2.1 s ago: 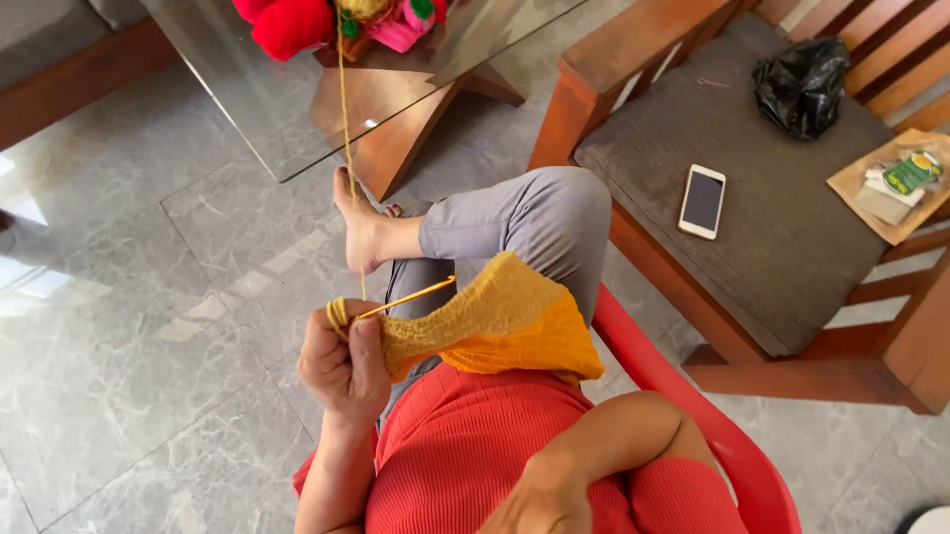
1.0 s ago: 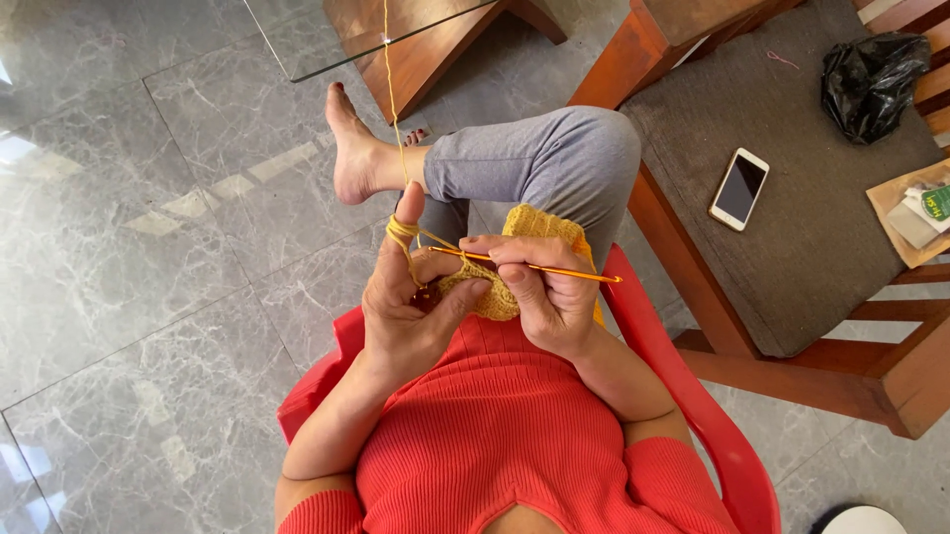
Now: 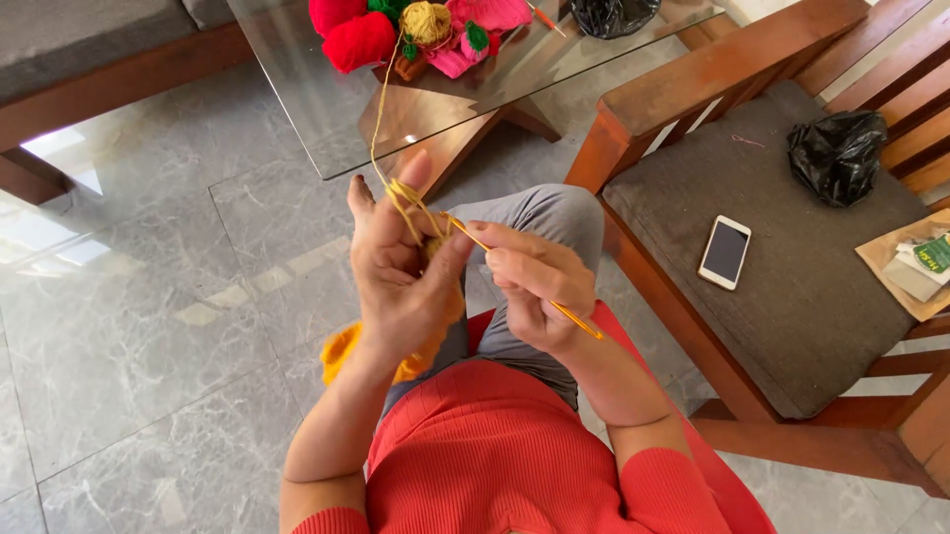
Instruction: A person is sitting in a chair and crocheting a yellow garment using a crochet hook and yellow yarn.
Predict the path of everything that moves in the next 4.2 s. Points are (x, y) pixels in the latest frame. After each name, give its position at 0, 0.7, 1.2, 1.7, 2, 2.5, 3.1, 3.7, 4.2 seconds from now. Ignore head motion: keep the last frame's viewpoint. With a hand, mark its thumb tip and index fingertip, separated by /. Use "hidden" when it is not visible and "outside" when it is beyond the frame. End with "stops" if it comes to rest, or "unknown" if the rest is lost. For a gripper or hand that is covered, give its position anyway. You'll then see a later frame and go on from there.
orange crochet hook: (525, 277) (542, 255) (540, 275) (539, 273) (567, 291) (583, 291) (588, 281) (590, 270) (531, 272)
yellow and orange crocheted garment: (423, 326) (486, 297) (485, 309) (477, 312) (478, 312) (472, 321) (473, 320) (474, 321) (483, 316)
yellow yarn strand: (378, 166) (452, 180) (462, 176) (447, 178) (440, 173) (450, 182) (454, 182) (455, 184) (436, 186)
left hand: (467, 232)/(424, 161) (499, 255)/(433, 192) (526, 269)/(442, 190) (516, 282)/(431, 196) (508, 281)/(443, 193) (499, 292)/(486, 207) (502, 276)/(492, 213) (507, 285)/(482, 210) (508, 272)/(462, 213)
right hand: (510, 274)/(499, 268) (539, 255)/(519, 245) (544, 284)/(530, 272) (542, 281)/(522, 271) (572, 291)/(559, 282) (592, 286)/(569, 287) (589, 278)/(568, 294) (608, 268)/(583, 274) (550, 267)/(526, 272)

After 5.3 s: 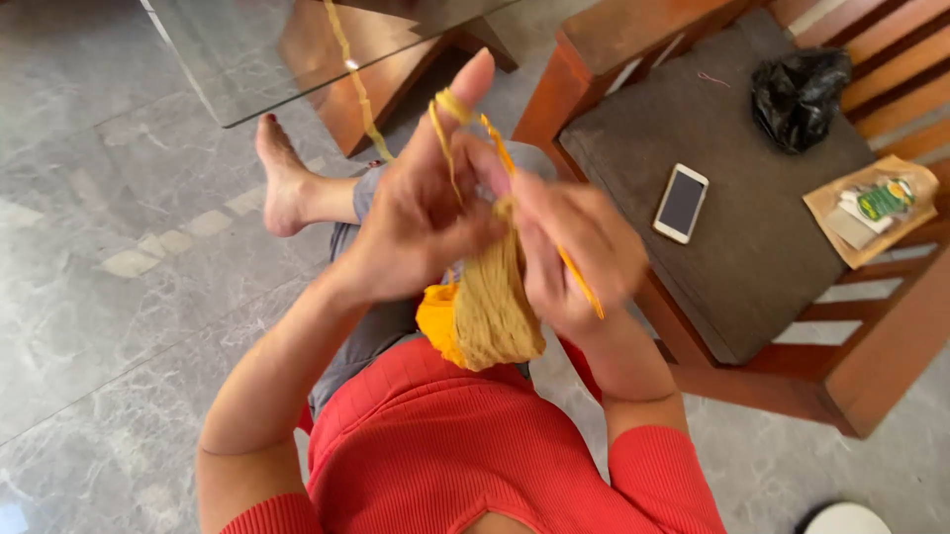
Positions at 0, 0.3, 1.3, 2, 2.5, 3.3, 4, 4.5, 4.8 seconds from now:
orange crochet hook: (542, 217) (537, 129) (671, 148) (589, 142) (556, 195) (522, 210) (546, 216) (526, 227) (527, 227)
yellow and orange crocheted garment: (484, 297) (491, 267) (518, 193) (460, 230) (430, 234) (392, 254) (402, 264) (409, 261) (428, 279)
yellow yarn strand: (380, 145) (367, 135) (384, 162) (340, 173) (301, 183) (317, 196) (188, 246) (329, 210) (290, 231)
left hand: (508, 214)/(472, 64) (500, 162)/(487, 104) (467, 266)/(401, 192) (338, 241)/(333, 189) (239, 160)/(244, 184) (346, 196)/(309, 145) (169, 255)/(125, 253) (183, 220)/(181, 205) (442, 221)/(453, 209)
right hand: (533, 211)/(528, 186) (529, 127)/(524, 111) (666, 153)/(677, 134) (582, 136)/(583, 121) (552, 199)/(552, 184) (495, 213)/(492, 201) (533, 215)/(531, 207) (506, 231)/(503, 221) (506, 224)/(501, 220)

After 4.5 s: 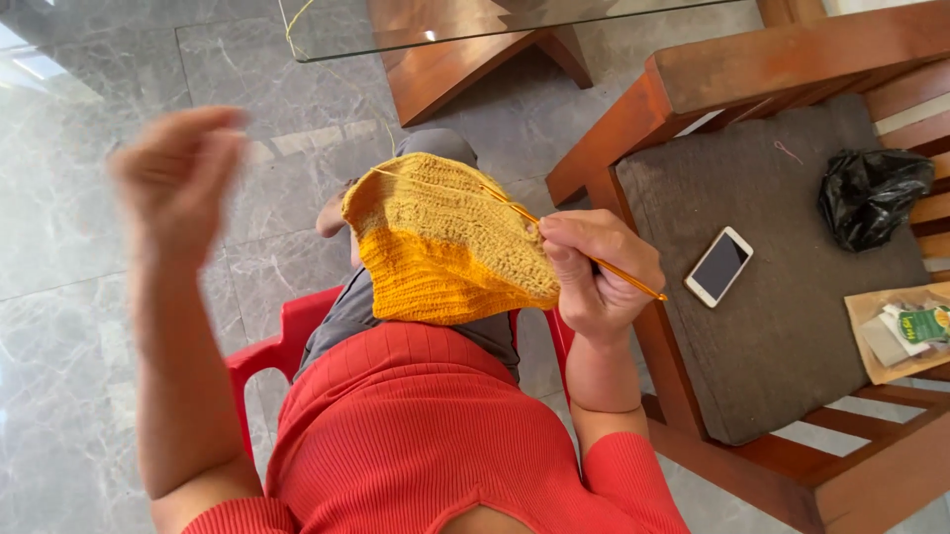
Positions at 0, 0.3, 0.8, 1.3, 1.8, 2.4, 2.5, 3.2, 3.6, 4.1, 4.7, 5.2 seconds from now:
orange crochet hook: (574, 243) (576, 244) (575, 283) (563, 266) (581, 267) (596, 290) (577, 287) (532, 272) (567, 225) (579, 235) (528, 306) (510, 293)
yellow and orange crocheted garment: (445, 242) (458, 266) (459, 259) (465, 266) (476, 275) (468, 273) (474, 272) (471, 283) (473, 290) (471, 301) (461, 311) (458, 313)
yellow yarn strand: (378, 169) (336, 177) (326, 160) (327, 147) (369, 130) (372, 138) (376, 135) (366, 124) (371, 128) stops
left hand: (237, 135)/(239, 119) (493, 211)/(507, 202) (443, 260)/(389, 276) (418, 265)/(394, 300) (494, 272)/(411, 114) (495, 320)/(440, 125) (508, 278)/(426, 117) (500, 241)/(423, 130) (489, 255)/(449, 138) (459, 269)/(474, 174) (467, 245)/(445, 153) (466, 267)/(442, 143)
right hand: (553, 241)/(552, 230) (555, 234)/(551, 229) (550, 287)/(539, 284) (545, 275)/(535, 270) (567, 269)/(550, 257) (568, 285)/(548, 273) (560, 282)/(549, 269) (516, 275)/(517, 246) (583, 224)/(555, 225) (575, 242)/(549, 239) (509, 308)/(512, 286) (496, 291)/(484, 277)

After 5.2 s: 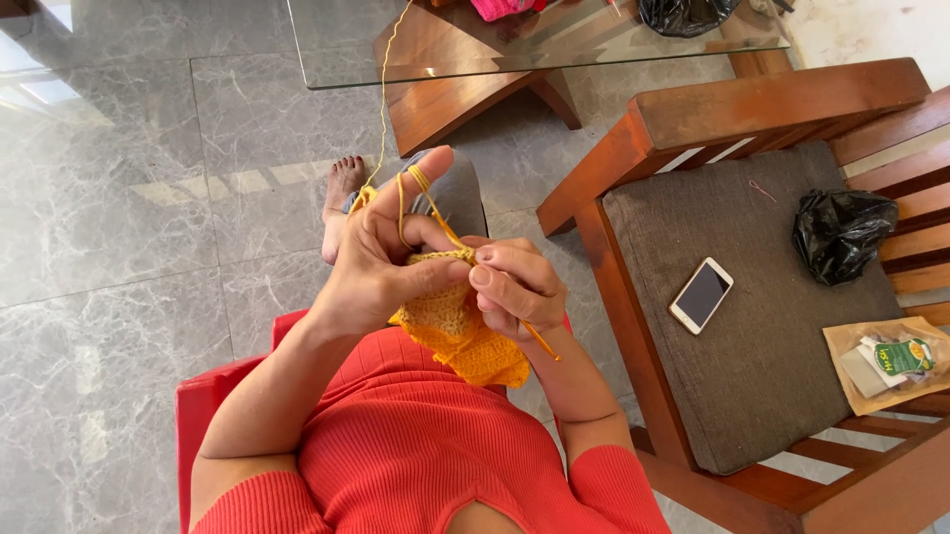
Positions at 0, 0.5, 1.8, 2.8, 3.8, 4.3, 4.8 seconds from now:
orange crochet hook: (502, 294) (563, 292) (529, 290) (542, 291) (509, 283) (507, 277) (611, 280)
left hand: (462, 267)/(442, 156) (458, 276)/(458, 180) (464, 276)/(436, 162) (463, 282)/(448, 182) (473, 270)/(449, 183) (475, 292)/(449, 171) (445, 275)/(439, 188)
right hand: (489, 292)/(478, 278) (574, 294)/(545, 286) (526, 294)/(501, 275) (547, 300)/(521, 281) (496, 289)/(485, 268) (510, 292)/(481, 267) (622, 285)/(593, 274)

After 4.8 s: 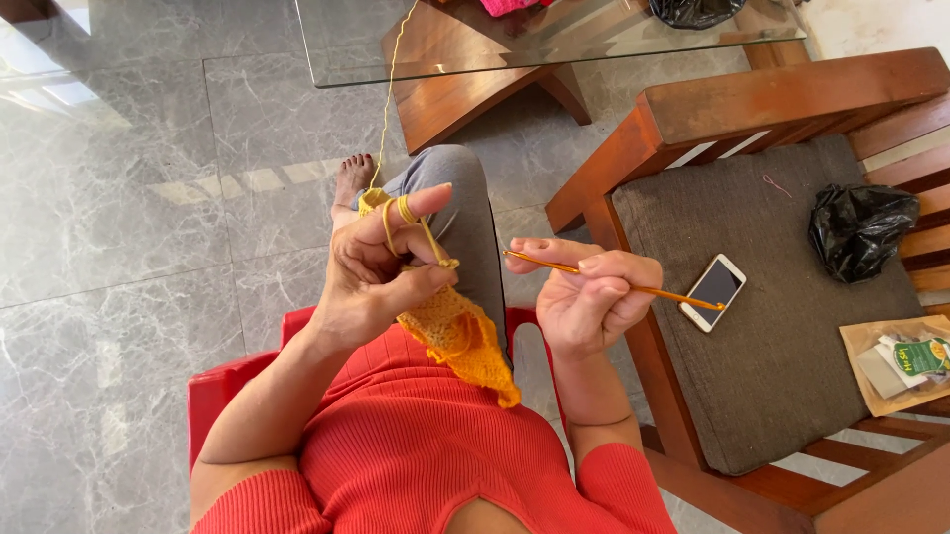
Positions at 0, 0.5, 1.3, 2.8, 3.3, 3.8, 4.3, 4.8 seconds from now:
orange crochet hook: (613, 280) (561, 285) (559, 289) (544, 246) (559, 273) (553, 279) (548, 286) (492, 277)
left hand: (448, 275)/(441, 188) (459, 267)/(446, 186) (461, 257)/(447, 190) (451, 254)/(438, 187) (457, 261)/(446, 203) (452, 256)/(440, 196) (455, 257)/(444, 204) (445, 251)/(417, 170)
right hand: (624, 285)/(596, 274) (564, 290)/(541, 275) (554, 296)/(534, 278) (568, 256)/(526, 250) (564, 283)/(533, 265) (551, 290)/(526, 271) (540, 293)/(518, 273) (474, 281)/(461, 254)

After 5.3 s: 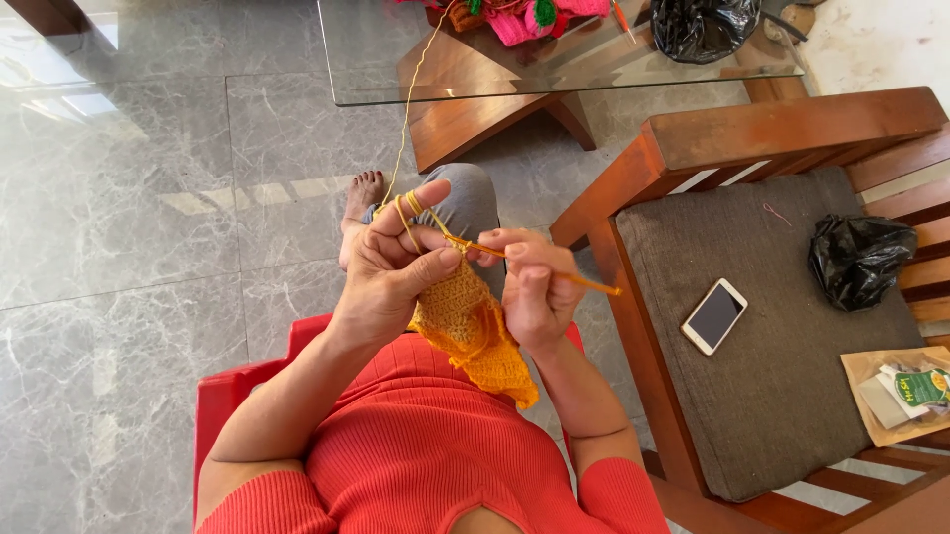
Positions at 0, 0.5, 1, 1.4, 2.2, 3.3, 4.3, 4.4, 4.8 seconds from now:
orange crochet hook: (536, 267) (529, 267) (548, 253) (554, 264) (559, 263) (554, 268) (550, 268) stops
left hand: (460, 256)/(440, 182) (460, 256)/(442, 190) (456, 254)/(443, 203) (456, 252)/(446, 213) (460, 249)/(453, 235) (460, 253)/(452, 237) (457, 256)/(451, 239) stops
right hand: (543, 273)/(508, 255) (525, 268)/(507, 256) (563, 253)/(535, 243) (562, 267)/(535, 256) (567, 267)/(538, 255) (558, 270)/(530, 258) (550, 268)/(523, 259) (550, 267)/(523, 258) (539, 268)/(511, 261)

